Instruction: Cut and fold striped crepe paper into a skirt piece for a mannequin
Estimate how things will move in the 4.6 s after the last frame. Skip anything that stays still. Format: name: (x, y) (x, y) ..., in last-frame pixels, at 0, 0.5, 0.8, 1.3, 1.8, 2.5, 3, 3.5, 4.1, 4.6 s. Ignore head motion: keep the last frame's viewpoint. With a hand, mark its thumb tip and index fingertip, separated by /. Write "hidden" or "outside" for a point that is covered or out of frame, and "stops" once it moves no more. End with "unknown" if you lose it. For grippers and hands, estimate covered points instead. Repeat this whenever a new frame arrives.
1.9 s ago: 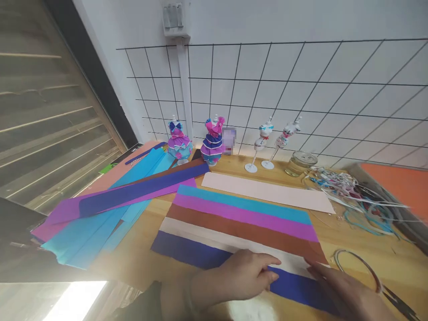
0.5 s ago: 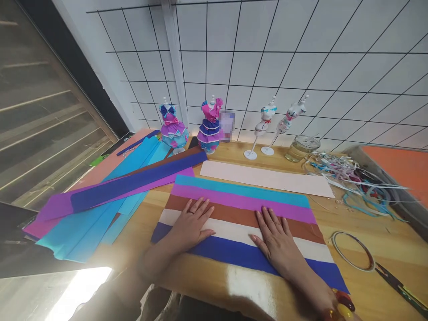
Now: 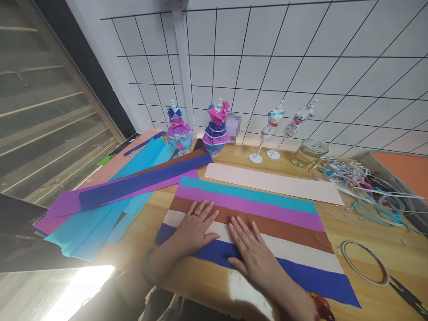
striped crepe paper sheet: (246, 225) (246, 225) (246, 225) (246, 225) (246, 225) (248, 223) (253, 226) (262, 232) (236, 229) (232, 225)
thin tape ring: (364, 262) (364, 262) (364, 262) (364, 262) (360, 260) (355, 258) (401, 255) (412, 264) (427, 277) (427, 277)
left hand: (218, 237)/(219, 213) (217, 236)/(219, 212) (217, 234)/(218, 212) (216, 234)/(218, 210) (176, 199)/(172, 196) (177, 198)/(173, 198) unknown
right hand: (231, 254)/(230, 225) (242, 259)/(246, 226) (248, 257)/(251, 227) (304, 259)/(312, 234) (373, 253)/(340, 238) (365, 256)/(360, 257) (385, 264)/(378, 266) unknown

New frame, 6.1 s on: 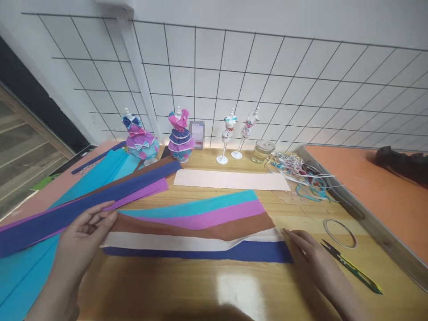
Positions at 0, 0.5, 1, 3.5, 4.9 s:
striped crepe paper sheet: (201, 232) (206, 241) (199, 278) (228, 174) (300, 200)
left hand: (120, 212)/(113, 201) (115, 214)/(118, 201) (117, 213)/(136, 187) (179, 145)/(185, 155) (234, 151)/(243, 152)
right hand: (290, 243)/(279, 233) (240, 205)/(230, 199) (172, 198)/(160, 187) (282, 124)/(278, 134) unknown

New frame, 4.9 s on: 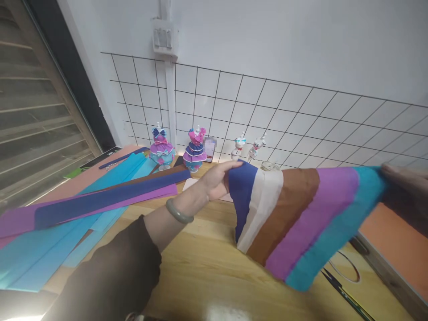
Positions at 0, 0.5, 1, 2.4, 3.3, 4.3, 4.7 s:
striped crepe paper sheet: (294, 210) (256, 162) (246, 178) (216, 217) (213, 222) (211, 226) (211, 227)
left hand: (243, 165)/(250, 167) (221, 117)/(220, 119) (180, 189)/(182, 186) (194, 252)/(195, 245) (191, 257)/(188, 253) (179, 267)/(182, 245) (178, 274)/(187, 259)

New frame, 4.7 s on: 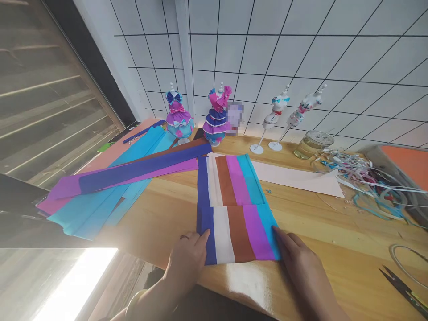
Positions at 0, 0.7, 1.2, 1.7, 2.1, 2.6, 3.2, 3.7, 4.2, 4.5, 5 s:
left hand: (200, 244)/(209, 232) (199, 243)/(208, 234) (200, 245)/(207, 235) (199, 246)/(206, 234) (200, 246)/(206, 234) (198, 246)/(204, 232) (206, 231)/(204, 215) (199, 229)/(204, 217) (199, 231)/(205, 224) stops

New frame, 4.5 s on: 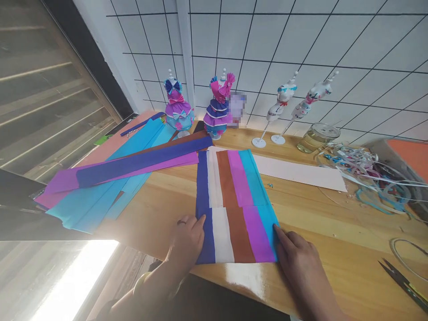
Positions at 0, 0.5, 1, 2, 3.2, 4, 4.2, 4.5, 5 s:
left hand: (199, 225)/(205, 217) (199, 226)/(204, 216) (196, 226)/(201, 215) (220, 244)/(206, 215) (222, 245)/(202, 213) (242, 271)/(236, 226) (240, 271)/(237, 228) (238, 263)/(237, 228) (237, 261)/(238, 229)
right hand: (280, 241)/(275, 229) (280, 241)/(275, 229) (280, 242)/(275, 230) (272, 239)/(274, 231) (247, 250)/(255, 217) (251, 250)/(256, 219) (252, 252)/(257, 220) (232, 264)/(237, 227) (255, 260)/(267, 229)

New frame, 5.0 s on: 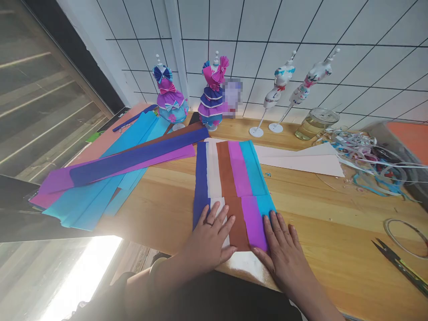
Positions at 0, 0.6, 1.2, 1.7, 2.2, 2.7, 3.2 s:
right hand: (253, 247)/(265, 218) (246, 266)/(247, 234) (276, 214)/(270, 199) (258, 201)/(257, 204) (258, 204)/(257, 203) (269, 206)/(267, 207) (277, 208)/(274, 208)

